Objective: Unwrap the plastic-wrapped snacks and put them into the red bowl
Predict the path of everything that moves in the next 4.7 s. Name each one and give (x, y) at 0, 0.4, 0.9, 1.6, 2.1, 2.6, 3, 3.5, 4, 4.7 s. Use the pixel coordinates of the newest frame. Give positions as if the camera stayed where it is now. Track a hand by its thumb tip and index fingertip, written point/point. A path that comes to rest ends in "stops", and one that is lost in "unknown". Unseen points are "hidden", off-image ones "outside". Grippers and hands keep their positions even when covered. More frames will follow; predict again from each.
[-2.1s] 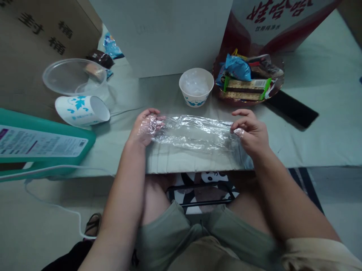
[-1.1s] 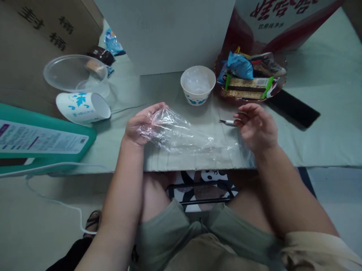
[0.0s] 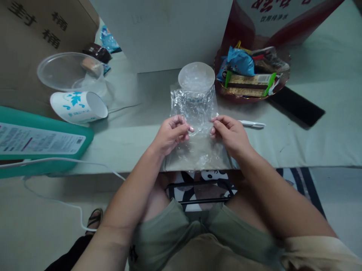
clear plastic wrap sheet: (195, 124) (195, 117) (199, 136) (198, 133) (199, 139) (205, 120) (208, 124) (201, 71) (200, 76) (198, 81)
left hand: (193, 126)/(183, 125) (194, 140)/(176, 102) (193, 141)/(188, 141) (187, 130)/(184, 128) (180, 127)/(182, 135) (179, 120)/(178, 121) (206, 124)/(202, 119) (190, 83)/(192, 76) (190, 92)/(197, 88) (209, 60)/(212, 61)
right hand: (209, 120)/(211, 122) (208, 137)/(206, 126) (216, 142)/(216, 139) (211, 127)/(210, 127) (223, 133)/(217, 134) (217, 127)/(219, 127) (226, 123)/(216, 122) (222, 112)/(218, 115) (218, 112)/(216, 112) (218, 108)/(217, 111)

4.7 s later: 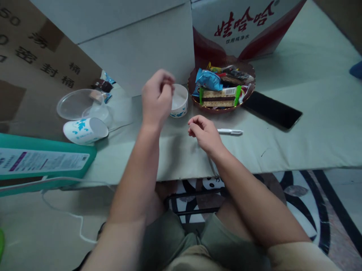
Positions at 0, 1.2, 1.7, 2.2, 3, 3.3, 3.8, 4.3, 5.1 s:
dark brown chocolate snack bar: (102, 86) (102, 86) hidden hidden (61, 52) (150, 123) (175, 130) (176, 136) (169, 135)
clear plastic wrap sheet: hidden hidden hidden hidden hidden (121, 119) (170, 128) (170, 133) (156, 133)
plastic-wrapped blue and orange snack: (99, 96) (99, 96) (99, 96) (103, 94) (44, 71) (137, 143) (186, 139) (196, 134) (197, 134)
left hand: (174, 87)/(175, 87) (111, 130)/(112, 130) (112, 131)/(113, 131) (98, 131)/(101, 131) (101, 130)/(102, 129) (114, 123)/(114, 125) (171, 129)/(170, 122) (160, 128)/(155, 130) (154, 131)/(149, 135)
right hand: (189, 123)/(189, 126) (106, 109)/(94, 93) unknown

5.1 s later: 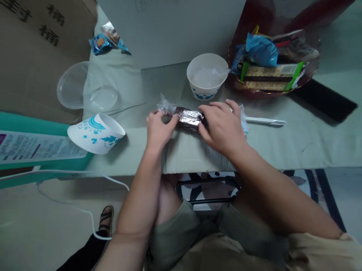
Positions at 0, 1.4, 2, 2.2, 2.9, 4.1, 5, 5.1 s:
dark brown chocolate snack bar: (189, 120) (184, 122) (166, 139) (176, 134) (218, 131) (226, 121) (219, 117) (219, 117)
clear plastic wrap sheet: (182, 117) (182, 114) (165, 131) (178, 131) (220, 131) (224, 118) (221, 113) (220, 113)
plastic-wrapped blue and orange snack: (242, 120) (229, 125) (189, 115) (181, 105) stops
white utility knife: (262, 121) (262, 121) (262, 121) (262, 121) (262, 121) (262, 121) (262, 121) (255, 118)
left hand: (177, 113)/(169, 118) (171, 107)/(175, 108) (157, 132)/(169, 103) (188, 138)/(178, 107) (223, 137)/(216, 117) (227, 111)/(220, 108) unknown
right hand: (202, 123)/(198, 115) (229, 121)/(234, 101) (188, 114)/(192, 95) (197, 110)/(191, 107) (233, 116)/(227, 114) (225, 135)/(223, 136) (264, 120)/(263, 113) (265, 121)/(264, 116)

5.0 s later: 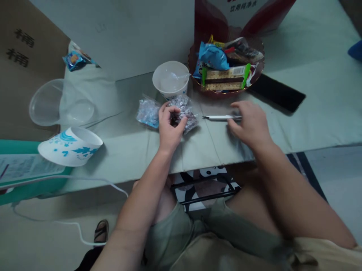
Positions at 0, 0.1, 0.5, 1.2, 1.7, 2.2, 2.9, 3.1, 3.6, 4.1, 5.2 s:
dark brown chocolate snack bar: (185, 121) (184, 120) (183, 119) (174, 116) (178, 117) (177, 125) (172, 127) (177, 127) (194, 118) (192, 119) (186, 131)
clear plastic wrap sheet: (186, 116) (186, 116) (186, 114) (178, 109) (180, 112) (170, 121) (168, 127) (173, 129) (188, 120) (189, 126) (183, 138)
white utility knife: (223, 117) (224, 117) (201, 117) (207, 129) (228, 113) (224, 117) stops
right hand: (229, 118)/(228, 111) (231, 119)/(230, 115) (206, 113)/(202, 129) (211, 133)/(217, 145) (233, 116)/(236, 122) (223, 121)/(220, 108) (201, 132)/(197, 129) (205, 122)/(204, 126) (229, 104)/(232, 98) (203, 142)/(203, 143) (192, 141)/(183, 120)

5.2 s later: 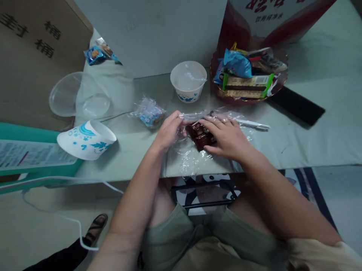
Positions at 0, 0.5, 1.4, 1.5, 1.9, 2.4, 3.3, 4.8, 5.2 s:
dark brown chocolate snack bar: (201, 134) (209, 142) (237, 80) (245, 80) stops
clear plastic wrap sheet: (198, 141) (198, 133) (204, 138) (204, 140) (202, 154) (205, 145) (200, 141) (206, 162) (207, 129)
left hand: (182, 118)/(180, 123) (171, 113)/(170, 118) (176, 113)/(176, 119) (177, 114)/(177, 120) (182, 131)/(179, 132) (168, 117)/(159, 105) (170, 123)/(166, 119) (187, 143)/(192, 117) (206, 137)/(204, 128)
right hand: (206, 144)/(199, 123) (211, 145)/(208, 139) (239, 94)/(243, 72) (249, 94)/(252, 73) (223, 127)/(223, 124) (229, 138)/(238, 117) (238, 121)/(239, 120) (208, 154)/(207, 151) (212, 131)/(215, 130)

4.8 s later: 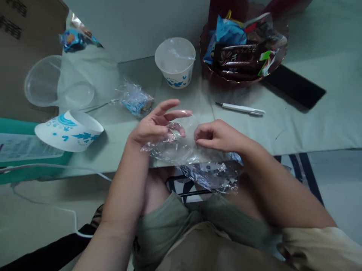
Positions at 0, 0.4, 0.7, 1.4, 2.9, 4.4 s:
clear plastic wrap sheet: (193, 151) (195, 116) (196, 125) (197, 119) (195, 116) (197, 113)
left hand: (169, 130)/(178, 102) (193, 125)/(193, 116) (181, 120)/(180, 120) (187, 121)/(186, 118) (198, 109)/(189, 97) (196, 115)/(190, 110)
right hand: (197, 143)/(196, 140) (200, 118)/(204, 117) (211, 119)/(209, 122) (203, 116)/(208, 106) (204, 111)/(203, 110) (206, 98)/(210, 100)

